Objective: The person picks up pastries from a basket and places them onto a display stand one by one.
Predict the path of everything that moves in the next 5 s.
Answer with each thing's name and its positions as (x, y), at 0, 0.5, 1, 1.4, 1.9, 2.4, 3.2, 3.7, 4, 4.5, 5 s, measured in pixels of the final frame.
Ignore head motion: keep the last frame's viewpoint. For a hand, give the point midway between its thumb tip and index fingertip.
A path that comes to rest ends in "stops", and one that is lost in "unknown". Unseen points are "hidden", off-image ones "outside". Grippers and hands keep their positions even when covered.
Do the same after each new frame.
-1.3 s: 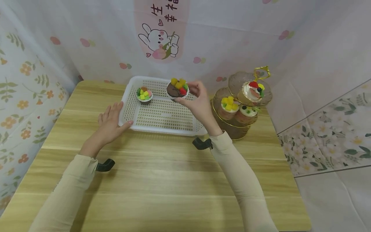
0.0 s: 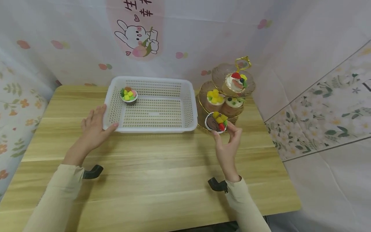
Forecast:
chocolate cupcake with fruit topping: (216, 122) (216, 126) (214, 126) (213, 126) (212, 126) (211, 124) (212, 121) stops
right hand: (222, 128) (220, 131) (219, 131) (218, 132) (216, 131) (216, 128) (216, 124) (215, 124) stops

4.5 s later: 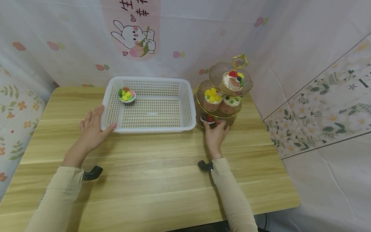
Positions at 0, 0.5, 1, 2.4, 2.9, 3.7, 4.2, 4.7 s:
cupcake with green, yellow and pink topping: (127, 96) (127, 96) (127, 96) (127, 96) (126, 96) (128, 93) (131, 86) (142, 87)
right hand: (212, 121) (211, 121) (211, 122) (165, 99) (133, 93) (130, 93) (134, 86) (146, 88)

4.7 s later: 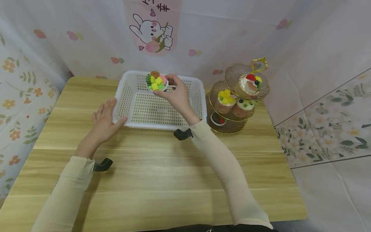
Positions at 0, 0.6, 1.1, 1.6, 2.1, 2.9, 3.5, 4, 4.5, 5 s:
cupcake with green, yellow and pink topping: (157, 83) (184, 95) (208, 113) (233, 128) (239, 132) (240, 130) (239, 129) (238, 128) (237, 126) (235, 124)
right hand: (161, 84) (190, 100) (215, 118) (240, 134) (245, 138) (246, 133) (245, 131) (244, 131) (242, 129) (240, 127)

